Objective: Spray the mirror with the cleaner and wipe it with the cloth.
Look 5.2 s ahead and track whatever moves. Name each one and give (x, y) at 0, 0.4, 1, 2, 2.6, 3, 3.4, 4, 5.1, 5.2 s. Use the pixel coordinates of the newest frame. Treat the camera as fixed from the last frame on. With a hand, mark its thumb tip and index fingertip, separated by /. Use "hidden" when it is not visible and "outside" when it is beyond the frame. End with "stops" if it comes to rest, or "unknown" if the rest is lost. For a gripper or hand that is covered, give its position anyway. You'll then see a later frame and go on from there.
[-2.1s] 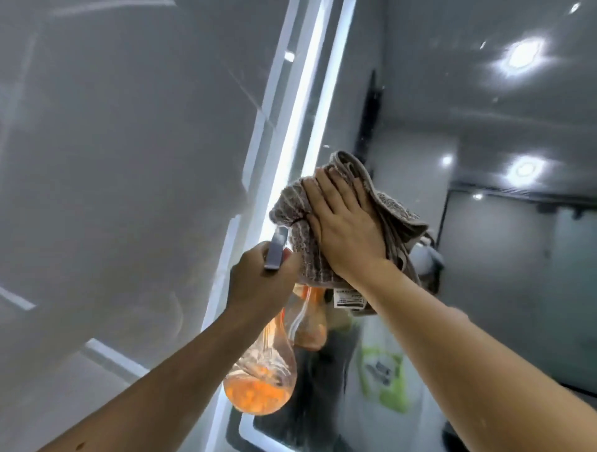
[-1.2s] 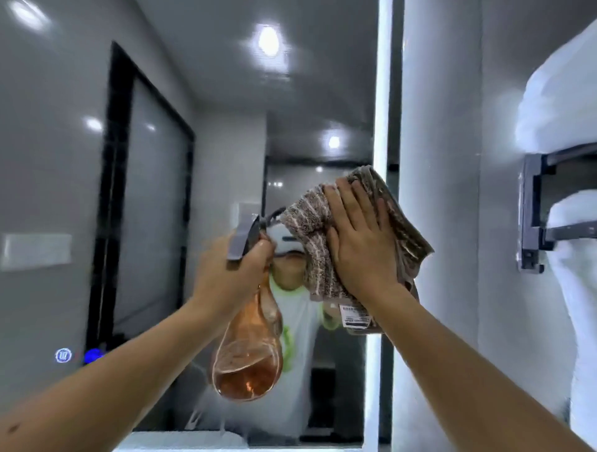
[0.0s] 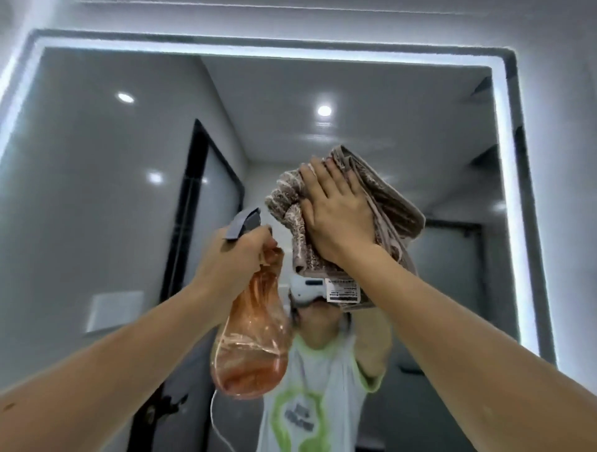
orange spray bottle: (253, 312) outside outside outside outside outside outside outside outside outside
brown striped cloth: (345, 224) (167, 284) outside outside (346, 397) (370, 415) outside outside outside outside
left hand: (257, 248)/(256, 243) (36, 296)/(32, 311) outside (203, 444)/outside (210, 414)/(214, 424) (258, 421)/(267, 413) outside outside outside outside
right hand: (303, 190)/(304, 152) (117, 253)/(123, 213) outside (306, 421)/(302, 372) (305, 357)/(316, 312) (330, 370)/(343, 326) (414, 444)/(401, 395) outside/(397, 418) outside outside

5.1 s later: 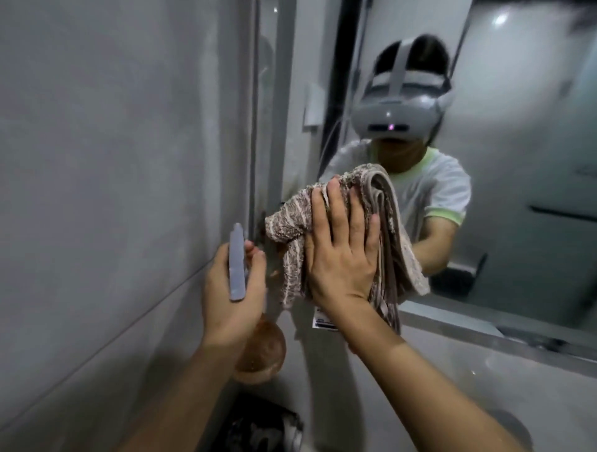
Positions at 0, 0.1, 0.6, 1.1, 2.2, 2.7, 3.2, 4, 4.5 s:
orange spray bottle: (252, 322) (239, 326) (230, 350) (337, 378) outside outside outside outside outside
brown striped cloth: (347, 244) (335, 245) (317, 249) (416, 283) outside outside outside outside outside
left hand: (260, 246)/(261, 245) (248, 251)/(247, 251) (239, 276)/(235, 275) (348, 295)/(347, 296) outside outside outside unknown
right hand: (313, 226)/(324, 184) (302, 227)/(312, 186) (266, 261)/(271, 208) (370, 289)/(365, 250) outside outside outside unknown

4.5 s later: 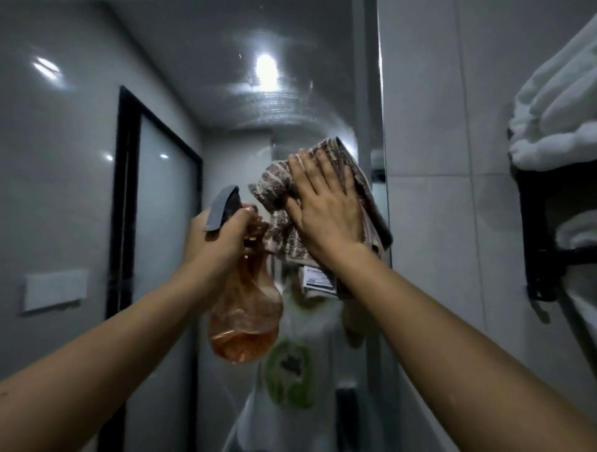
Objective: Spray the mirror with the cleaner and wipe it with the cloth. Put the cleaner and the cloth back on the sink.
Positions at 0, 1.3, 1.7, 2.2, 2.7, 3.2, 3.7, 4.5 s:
orange spray bottle: (243, 284) (214, 221) (269, 286) outside hidden hidden hidden hidden
brown striped cloth: (321, 216) (347, 157) (375, 262) (397, 447) hidden hidden hidden hidden
left hand: (253, 203)/(259, 209) (221, 119)/(231, 131) (287, 173)/(294, 183) (241, 394)/(245, 395) unknown
right hand: (285, 194)/(292, 148) (323, 118)/(329, 79) (374, 206)/(384, 173) (383, 355)/(388, 292) unknown

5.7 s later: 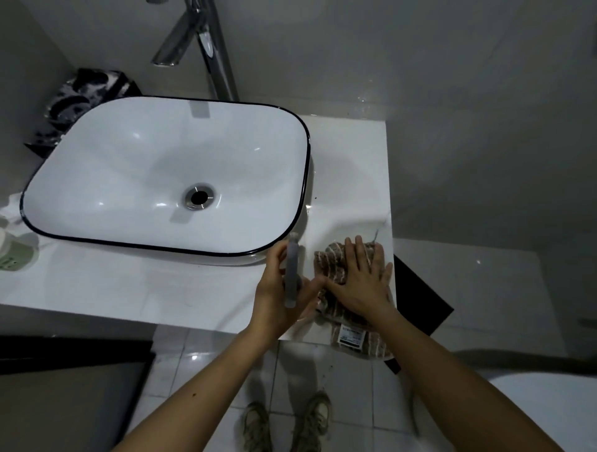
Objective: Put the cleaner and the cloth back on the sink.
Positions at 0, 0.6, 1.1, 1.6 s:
left hand: (323, 278)/(296, 239) (342, 349)/(347, 315) (341, 348)/(345, 311) (350, 352)/(351, 325)
right hand: (320, 275)/(350, 236) (368, 326)/(376, 296) (391, 315)/(387, 300) (393, 346)/(391, 316)

